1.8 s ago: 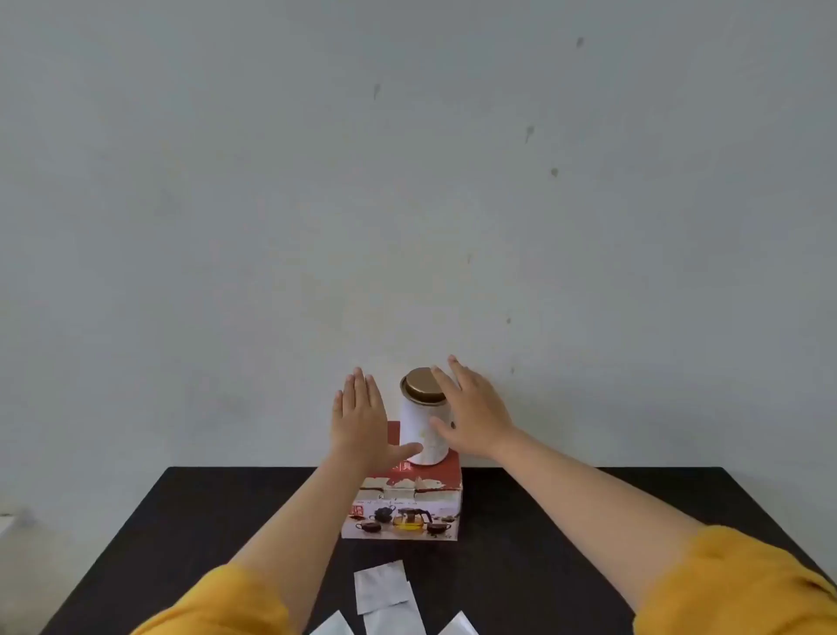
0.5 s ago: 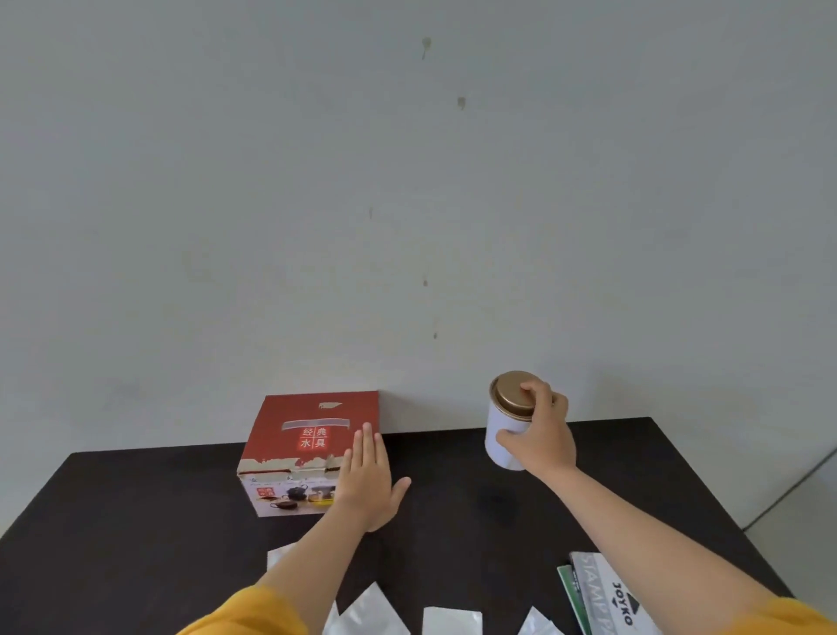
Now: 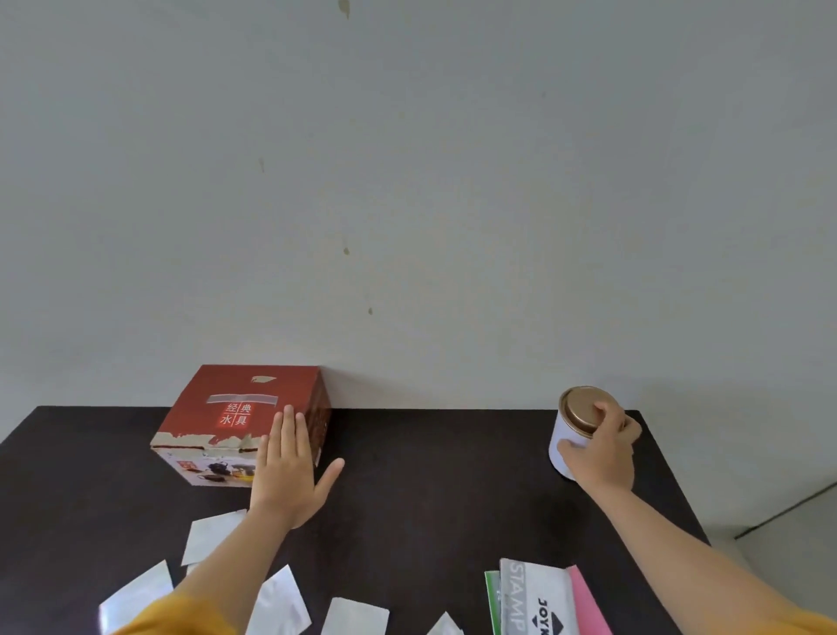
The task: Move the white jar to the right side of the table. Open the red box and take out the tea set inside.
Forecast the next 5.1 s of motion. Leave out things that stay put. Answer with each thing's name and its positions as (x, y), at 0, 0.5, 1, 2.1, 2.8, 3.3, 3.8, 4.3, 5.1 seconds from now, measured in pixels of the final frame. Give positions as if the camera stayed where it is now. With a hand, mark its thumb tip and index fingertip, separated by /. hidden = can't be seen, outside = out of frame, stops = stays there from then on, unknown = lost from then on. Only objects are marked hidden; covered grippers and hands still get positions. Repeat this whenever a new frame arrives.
white jar with gold lid: (579, 431) (608, 407) stops
red cardboard box: (239, 424) (239, 424) (239, 424) (247, 424) (248, 426) (248, 430) (216, 477) (211, 475) (239, 467)
left hand: (340, 455)/(297, 422) (348, 456)/(301, 417) (349, 458)/(303, 416) (214, 465)/(205, 411) (222, 446)/(206, 415) (222, 461)/(169, 426) (177, 520)/(121, 469) (170, 425)/(118, 370) (178, 430)/(195, 393)
right hand: (562, 446)/(598, 407) (589, 417)/(629, 384) (576, 430)/(629, 389) (232, 469)/(244, 440) (228, 478)/(240, 459) (254, 466)/(284, 429) (220, 520)/(256, 469) (215, 418)/(273, 371) (206, 459)/(198, 433)

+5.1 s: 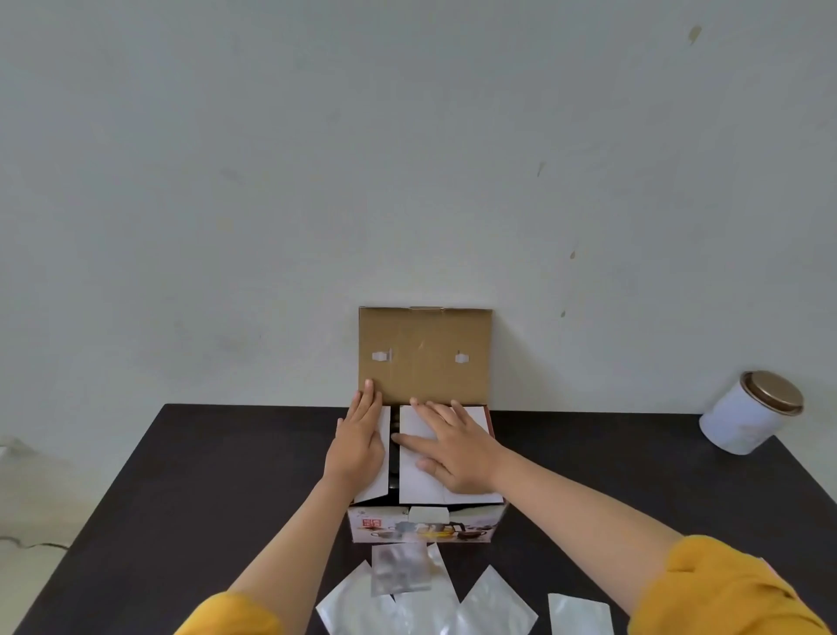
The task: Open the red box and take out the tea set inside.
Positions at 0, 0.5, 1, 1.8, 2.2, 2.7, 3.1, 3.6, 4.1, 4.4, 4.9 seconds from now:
round wooden coaster: hidden (456, 453) (456, 453) (456, 453) (453, 449) (533, 444) (642, 489) (658, 430) stops
left hand: (370, 426)/(378, 390) (376, 424)/(378, 389) (400, 428)/(377, 389) (370, 417)/(357, 380) (396, 452)/(352, 412) (486, 477)/(401, 426) (499, 492)/(402, 425) (492, 489)/(402, 428) (492, 488)/(401, 429) (500, 487)/(404, 426) (499, 491)/(404, 425)
right hand: (418, 454)/(397, 429) (449, 380)/(469, 383) (443, 471)/(470, 418) (436, 474)/(471, 408) (436, 477)/(463, 417) (515, 465)/(530, 413) (620, 506)/(626, 475) (637, 444)/(645, 422) (617, 434)/(633, 412) (540, 434)/(540, 413) (441, 440)/(468, 413)

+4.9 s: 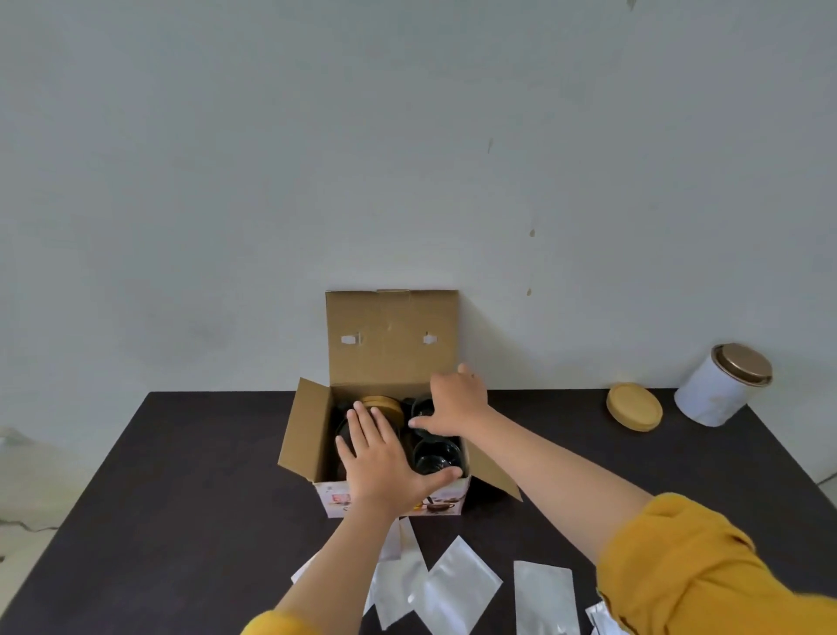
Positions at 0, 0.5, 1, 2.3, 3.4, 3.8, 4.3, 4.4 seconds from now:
glass cup with black handle: (425, 411) (434, 387) (592, 435) (659, 392) (668, 398) stops
glass cup with black handle: (435, 457) (435, 457) (435, 457) (435, 457) (437, 457) (433, 447) (462, 399) (495, 399)
right hand: (407, 419)/(437, 392) (421, 400)/(448, 363) (593, 459)/(597, 422) (663, 404)/(663, 382) (446, 444)/(449, 436) (448, 439)/(447, 434) (482, 373)/(479, 383) (514, 371)/(506, 377)

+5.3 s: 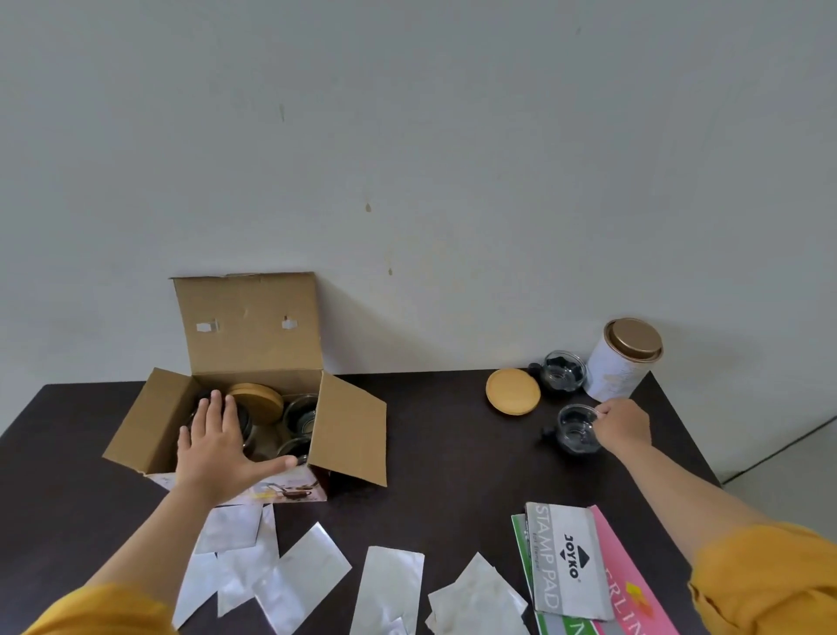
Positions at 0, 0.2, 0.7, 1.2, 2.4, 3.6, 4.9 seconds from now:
glass cup with black handle: (577, 429) (578, 417) (575, 410) stops
glass cup with black handle: (303, 418) (303, 418) (303, 418) (303, 418) (269, 386) (586, 453) (591, 450)
right hand: (606, 426)/(598, 431) (606, 416)/(596, 415) (597, 395)/(599, 397) (364, 393)/(365, 385) (254, 403)/(284, 374) (589, 479)/(600, 423) (277, 459)/(287, 450)

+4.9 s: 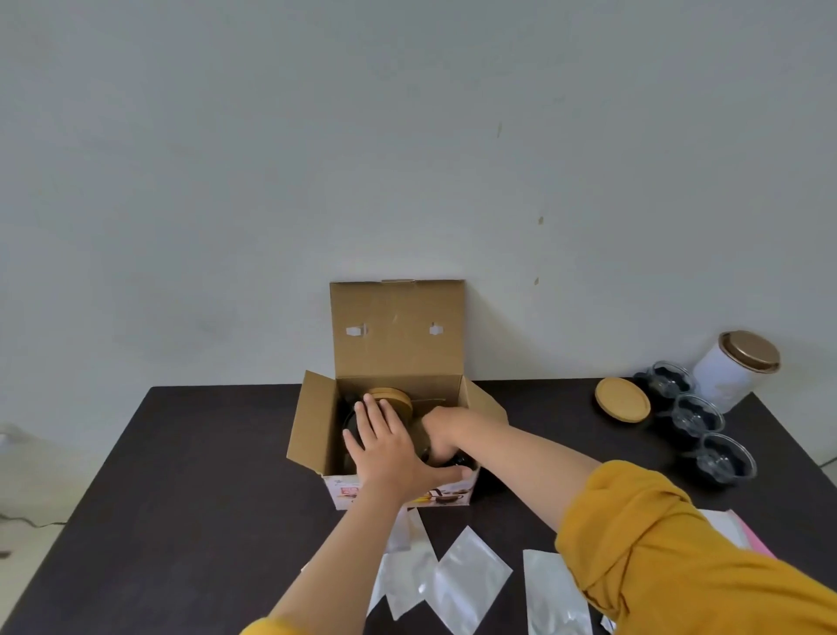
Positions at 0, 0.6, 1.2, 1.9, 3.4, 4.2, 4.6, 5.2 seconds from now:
stack of wooden coasters: (390, 402) (390, 402) (390, 402) (390, 402) (390, 402) (383, 398) (381, 399) (492, 380)
glass cup with black handle: (446, 457) (437, 455) (439, 392) (734, 407) (751, 425) stops
left hand: (470, 467)/(383, 397) (470, 465)/(382, 397) (470, 463)/(380, 398) (497, 439)/(382, 406) (478, 437)/(389, 402) (397, 453)/(362, 400) stops
right hand: (432, 462)/(435, 453) (444, 463)/(446, 449) (441, 419)/(432, 372) (739, 427)/(741, 400) (601, 419)/(606, 387) (382, 385)/(423, 400) (372, 387)/(405, 402) (481, 382)/(502, 374)

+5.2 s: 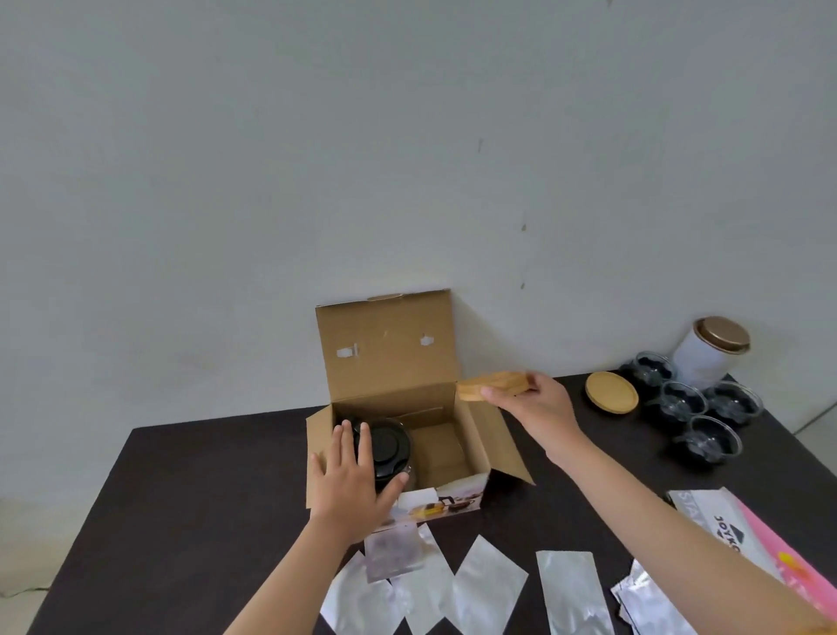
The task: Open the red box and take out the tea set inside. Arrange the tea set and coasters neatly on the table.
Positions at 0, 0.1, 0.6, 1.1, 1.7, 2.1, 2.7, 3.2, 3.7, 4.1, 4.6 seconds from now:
stack of wooden coasters: (494, 386) (534, 401) (575, 440) (574, 443) (571, 452) stops
glass teapot with black lid: (385, 453) (385, 453) (385, 453) (385, 453) (385, 453) (371, 450) (469, 397) (500, 426) (492, 414) stops
left hand: (403, 471)/(364, 421) (404, 470)/(365, 420) (407, 466)/(362, 423) (406, 468)/(361, 421) (412, 495)/(319, 439) (408, 495)/(319, 442) (358, 494)/(275, 441) (333, 490)/(250, 437) (332, 489)/(251, 437) (332, 489)/(251, 436) (324, 479)/(195, 475)
right hand: (484, 390)/(502, 379) (515, 403)/(544, 393) (551, 451)/(590, 439) (554, 464)/(609, 442) (399, 437)/(410, 392) (365, 484)/(379, 416) (474, 411)/(488, 332) (491, 434)/(510, 377) (487, 419)/(500, 371) (463, 414)/(479, 371) (421, 472)/(426, 472)

